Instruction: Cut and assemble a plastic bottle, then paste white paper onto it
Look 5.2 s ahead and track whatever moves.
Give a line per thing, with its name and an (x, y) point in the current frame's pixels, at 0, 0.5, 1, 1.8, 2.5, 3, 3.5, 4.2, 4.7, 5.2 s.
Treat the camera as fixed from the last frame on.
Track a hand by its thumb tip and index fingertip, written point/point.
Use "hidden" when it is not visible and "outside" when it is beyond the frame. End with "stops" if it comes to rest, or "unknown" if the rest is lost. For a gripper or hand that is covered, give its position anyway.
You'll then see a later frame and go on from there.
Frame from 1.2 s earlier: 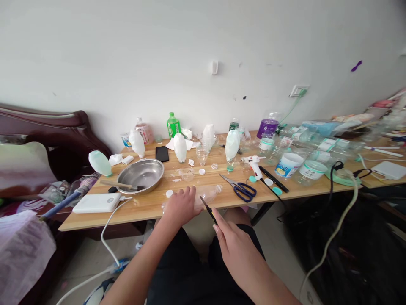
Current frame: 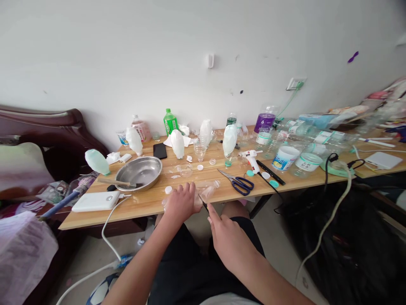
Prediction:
left hand: (199, 205)/(192, 185) (199, 207)/(193, 186) (202, 206)/(194, 185) (195, 193)/(192, 190) (194, 191)/(194, 187) (194, 191)/(195, 182) (194, 208)/(198, 195) (193, 204)/(197, 194) (193, 200)/(196, 192) (193, 199)/(194, 194)

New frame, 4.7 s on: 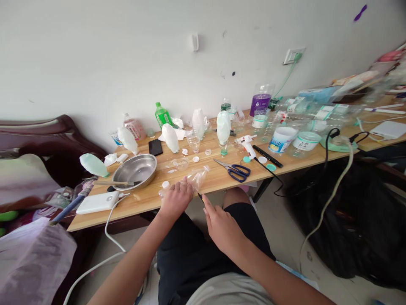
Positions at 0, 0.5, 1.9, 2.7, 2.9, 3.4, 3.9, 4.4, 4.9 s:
yellow utility knife: (201, 197) (201, 194) (196, 184) (190, 182) (189, 180) (189, 180) (191, 183) (193, 187) (193, 189)
left hand: (188, 192)/(192, 184) (188, 191)/(190, 186) (189, 181)/(185, 178) (183, 179)/(182, 182) (183, 179)/(183, 182) stops
right hand: (207, 211)/(203, 195) (207, 210)/(203, 193) (202, 197)/(198, 182) (195, 194)/(193, 180) (195, 194)/(193, 180) (195, 195)/(193, 181) (197, 198)/(195, 183) (199, 201)/(197, 186) (198, 202)/(197, 189)

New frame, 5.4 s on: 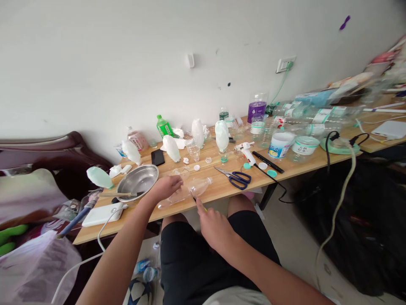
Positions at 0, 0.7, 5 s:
yellow utility knife: (194, 199) (208, 217) (211, 176)
clear plastic bottle base section: (171, 199) (149, 141) (149, 141)
left hand: (182, 183)/(180, 187) (184, 184)/(181, 187) (140, 120)/(134, 116)
right hand: (204, 215)/(199, 201) (215, 236)/(208, 219) unknown

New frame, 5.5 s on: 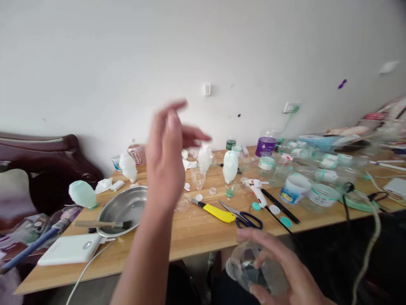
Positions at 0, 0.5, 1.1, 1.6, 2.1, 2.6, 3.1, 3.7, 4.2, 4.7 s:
clear plastic bottle (neck section): (254, 268) outside (173, 251) (235, 196) (231, 179) (227, 199) (224, 205) (226, 213) (216, 205) (208, 210)
clear funnel-shaped bottle top: (199, 179) (199, 179) (199, 179) (199, 179) (202, 179) (204, 196) (203, 204) (202, 219) (192, 218) (190, 267)
left hand: (173, 126)/(184, 111) outside/(211, 272) (172, 256)/(174, 241) (191, 191)/(179, 178) (208, 172)/(200, 162) (222, 210)/(214, 181) (220, 221)/(207, 195) (222, 231)/(209, 202) (208, 226)/(198, 206) (191, 222)/(207, 223)
right hand: (252, 291)/(252, 244) outside/(217, 271) (203, 271)/(199, 250) (251, 207)/(248, 197) (246, 177)/(240, 172) (250, 197)/(240, 187) (244, 200)/(235, 192) (244, 203)/(235, 195) (230, 208)/(231, 186) (212, 201)/(207, 181)

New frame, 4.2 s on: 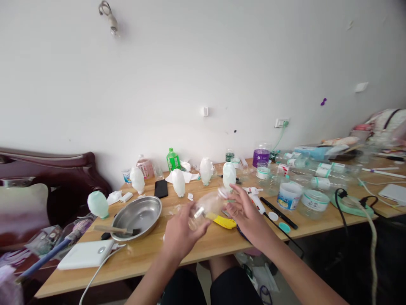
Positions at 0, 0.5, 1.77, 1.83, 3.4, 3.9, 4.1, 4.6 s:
clear plastic bottle (neck section): (214, 203) (208, 206) (210, 226) (210, 226) outside outside outside (197, 290)
clear funnel-shaped bottle top: (195, 219) (195, 260) (194, 288) (195, 288) (204, 187) stops
left hand: (208, 221)/(200, 207) (194, 216)/(208, 220) (195, 226)/(217, 241) (193, 226)/(216, 241) (207, 176)/(199, 168) outside/(264, 259) outside/(230, 277) (195, 287)/(191, 253)
right hand: (225, 204)/(227, 188) (210, 196)/(207, 184) (216, 256)/(204, 217) (216, 254)/(205, 218) outside/(243, 284) (271, 298)/(244, 277) (237, 283)/outside (248, 229)/(246, 226)

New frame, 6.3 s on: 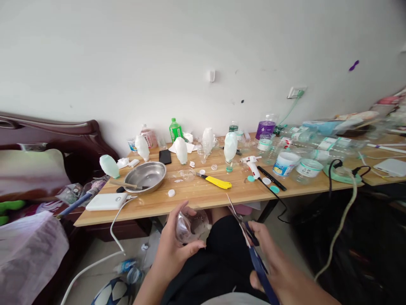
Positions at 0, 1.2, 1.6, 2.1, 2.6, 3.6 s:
blue-handled scissors: (249, 240) (231, 247) (235, 247) (240, 245) (243, 245) (248, 246)
clear plastic bottle (neck section): (192, 227) (200, 231) (200, 230) (204, 235) (207, 238) (214, 248)
left hand: (203, 237)/(187, 203) (208, 234)/(195, 211) (208, 234)/(196, 212) (215, 243)/(201, 216) (221, 249)/(202, 220) (230, 280)/(210, 233)
right hand: (243, 259)/(242, 231) (236, 257)/(235, 254) (238, 257)/(240, 259) (241, 255)/(245, 255) (245, 257)/(250, 257) (249, 265)/(257, 257)

